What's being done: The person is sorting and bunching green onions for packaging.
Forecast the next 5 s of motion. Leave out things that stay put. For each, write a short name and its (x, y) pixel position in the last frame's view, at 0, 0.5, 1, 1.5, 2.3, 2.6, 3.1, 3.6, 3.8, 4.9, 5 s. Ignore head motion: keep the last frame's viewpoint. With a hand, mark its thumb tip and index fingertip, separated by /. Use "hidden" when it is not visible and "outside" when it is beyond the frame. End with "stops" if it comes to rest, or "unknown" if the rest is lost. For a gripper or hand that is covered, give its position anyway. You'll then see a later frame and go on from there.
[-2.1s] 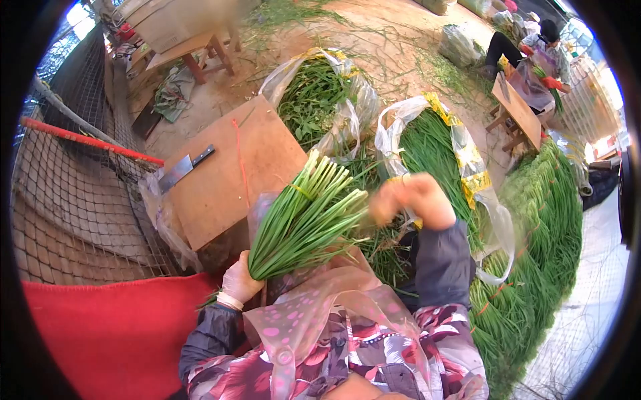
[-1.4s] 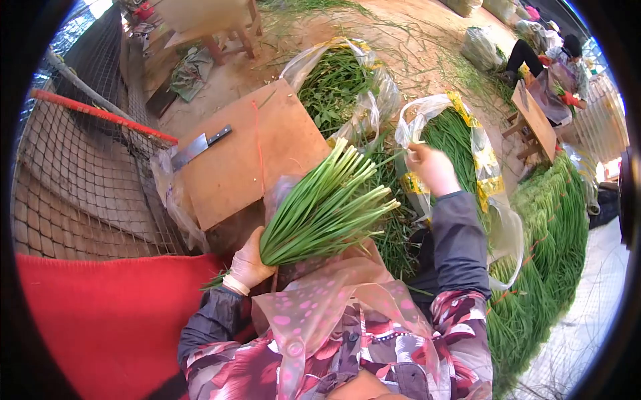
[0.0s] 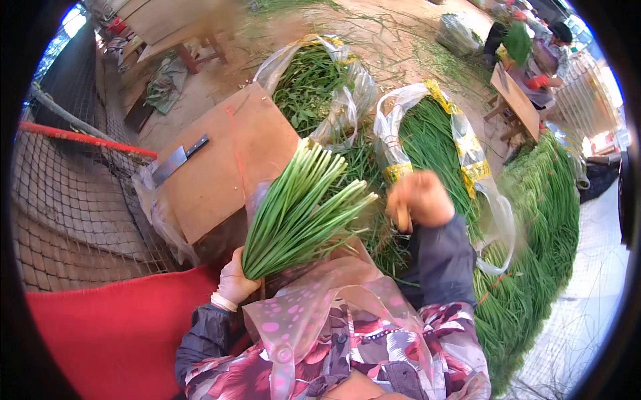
large bunch of green onions: (298, 215) (296, 217) (293, 224) (292, 224) (284, 217) (302, 191) (303, 204) (290, 229) (290, 224) (267, 265) (261, 260)
left hand: (263, 273)/(247, 247) (262, 276)/(253, 254) (258, 307)/(268, 277) (260, 305)/(274, 279) (258, 297)/(282, 280) (269, 291)/(300, 273) (300, 297)/(297, 257) (269, 301)/(262, 262) (267, 299)/(260, 258) (231, 285)/(243, 252) (222, 276)/(233, 244)
right hand: (399, 188)/(393, 179) (347, 196)/(342, 190) (388, 164)/(387, 161) (375, 178)/(372, 172) (391, 215)/(396, 206) (343, 248)/(317, 229) (319, 203)/(304, 194) (356, 152)/(348, 154) (398, 140)/(390, 142) (293, 251)/(268, 181) (301, 267)/(282, 202)

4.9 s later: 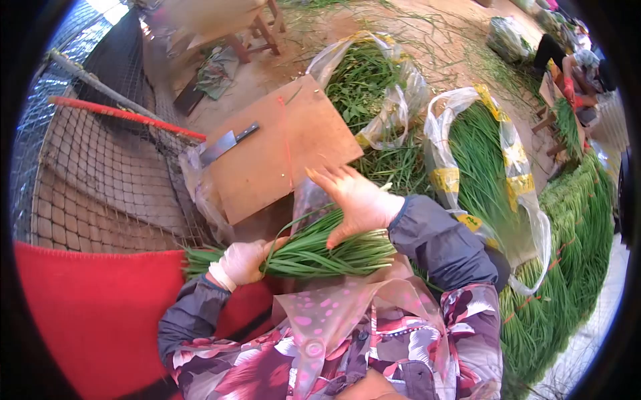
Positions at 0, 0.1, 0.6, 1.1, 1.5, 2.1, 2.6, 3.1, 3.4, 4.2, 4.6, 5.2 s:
large bunch of green onions: (306, 252) (303, 246) (280, 223) (214, 195) (246, 148) (269, 149) (277, 134) stops
left hand: (267, 266)/(284, 237) (259, 257)/(275, 227) (272, 298)/(269, 280) (239, 215)/(235, 182) (239, 144)/(242, 138) (287, 177)/(279, 166) (274, 98)/(272, 85) (308, 113)/(300, 103) (308, 113)/(301, 103) (304, 153)/(289, 120) (290, 152)/(292, 126) (451, 205)/(466, 191)
right hand: (334, 242)/(318, 169) (339, 259)/(330, 192) (342, 282)/(348, 217) (300, 241)/(279, 184) (277, 147)/(263, 114) (306, 137)/(283, 114) (339, 79)/(338, 75) (339, 83)/(338, 80) (326, 101)/(334, 100) (327, 138)/(323, 134) (451, 183)/(447, 176) (551, 187)/(549, 184)

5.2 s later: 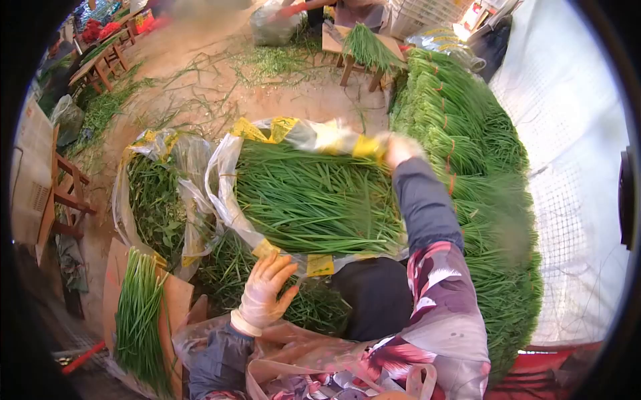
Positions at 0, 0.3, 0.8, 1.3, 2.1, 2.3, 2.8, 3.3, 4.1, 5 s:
small bunch of green onions: hidden (336, 146) (341, 152) (356, 191) (193, 366) (166, 374) (163, 392) hidden (239, 371) (246, 393)
clear plastic bag with yellow tape: (312, 197) (324, 191) stops
left hand: (292, 291)/(293, 270) (282, 296)/(282, 279) (280, 301)/(279, 284) (274, 313)/(273, 293) (158, 360)/(154, 336) (137, 373)/(128, 356) (117, 385)/(113, 372) unknown
right hand: (390, 142)/(386, 138) (371, 165)/(369, 151) (367, 175)/(365, 157) (378, 226)/(361, 220) (268, 382)/(234, 353) (229, 372)/(208, 349) (250, 304)/(238, 306) (274, 341)/(261, 315) (202, 377)/(168, 321) (248, 269)/(232, 268)

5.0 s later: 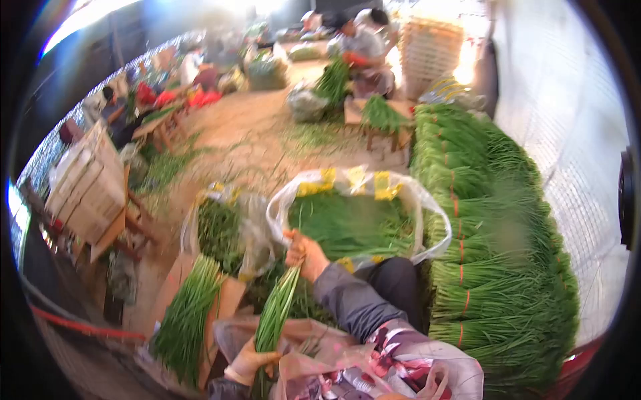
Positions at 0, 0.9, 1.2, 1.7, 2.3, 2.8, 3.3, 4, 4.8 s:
small bunch of green onions: (274, 315) (261, 309) (261, 306) (254, 311) (244, 327) (244, 328) (231, 324) (231, 324) (256, 325)
left hand: (280, 346)/(278, 325) (279, 337)/(269, 311) (278, 332)/(277, 313) (262, 340)/(252, 317) (251, 350)/(249, 336) (255, 347)/(251, 334) (240, 348)/(243, 345) (238, 358)/(244, 356) (254, 358)/(258, 349)
right hand: (299, 220)/(289, 222) (263, 292)/(250, 284) (278, 263)/(291, 240) (263, 274)/(263, 278) (263, 284)/(270, 275) (277, 242)/(274, 247) (283, 274)/(281, 264) (297, 261)/(293, 247) (286, 234)/(286, 241)

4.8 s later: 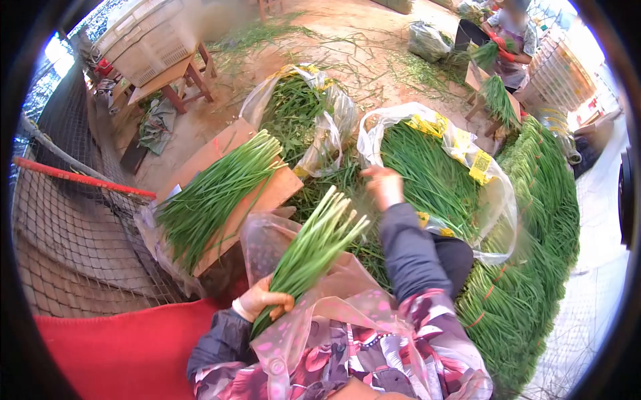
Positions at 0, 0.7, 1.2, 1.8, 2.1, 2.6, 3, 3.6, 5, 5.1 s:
small bunch of green onions: (306, 258) (325, 236) (387, 164) (289, 194) (205, 183) (220, 181) (218, 185) hidden hidden hidden
left hand: (290, 299)/(296, 286) (322, 270)/(327, 258) (309, 241)/(314, 219) (359, 178)/(329, 117) (276, 164)/(285, 109) (238, 173)/(237, 147) (262, 178)/(247, 150) (278, 182)/(275, 155) (393, 229)/(404, 229) (393, 230)/(404, 230)
right hand: (379, 167)/(374, 175) (362, 187)/(336, 172) (428, 81)/(421, 74) (389, 102)/(378, 83) (366, 89)/(347, 82) (337, 165)/(333, 168) (344, 201)/(342, 201) (474, 202)/(472, 191) (455, 207)/(465, 192) (455, 210)/(463, 194)

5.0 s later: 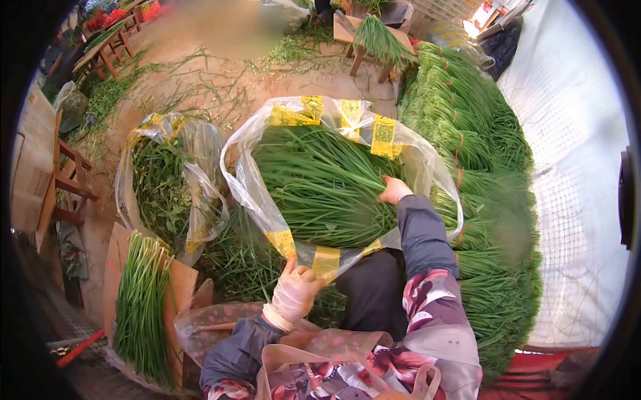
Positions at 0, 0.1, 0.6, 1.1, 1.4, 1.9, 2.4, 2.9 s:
clear plastic bag with yellow tape: (335, 185) (338, 188) (336, 187) (337, 187) (336, 187) (333, 185) (329, 183) (345, 164)
thick bunch of leafy green onions: (330, 185) (330, 188) (335, 196) (332, 202) (332, 203) (330, 202) (331, 202) (342, 160)
left hand: (311, 289)/(324, 283) (312, 289)/(325, 283) (317, 288)/(327, 284) (319, 286)/(328, 282) (316, 286)/(326, 282) (318, 284)/(327, 280) (323, 268)/(335, 256) (331, 241)/(341, 243)
right hand: (378, 200)/(382, 172) (379, 204)/(382, 175) (385, 222)/(402, 179) (380, 251)/(392, 206) (388, 242)/(390, 197) (384, 250)/(389, 198) (385, 249)/(385, 199) (406, 182)/(411, 136)

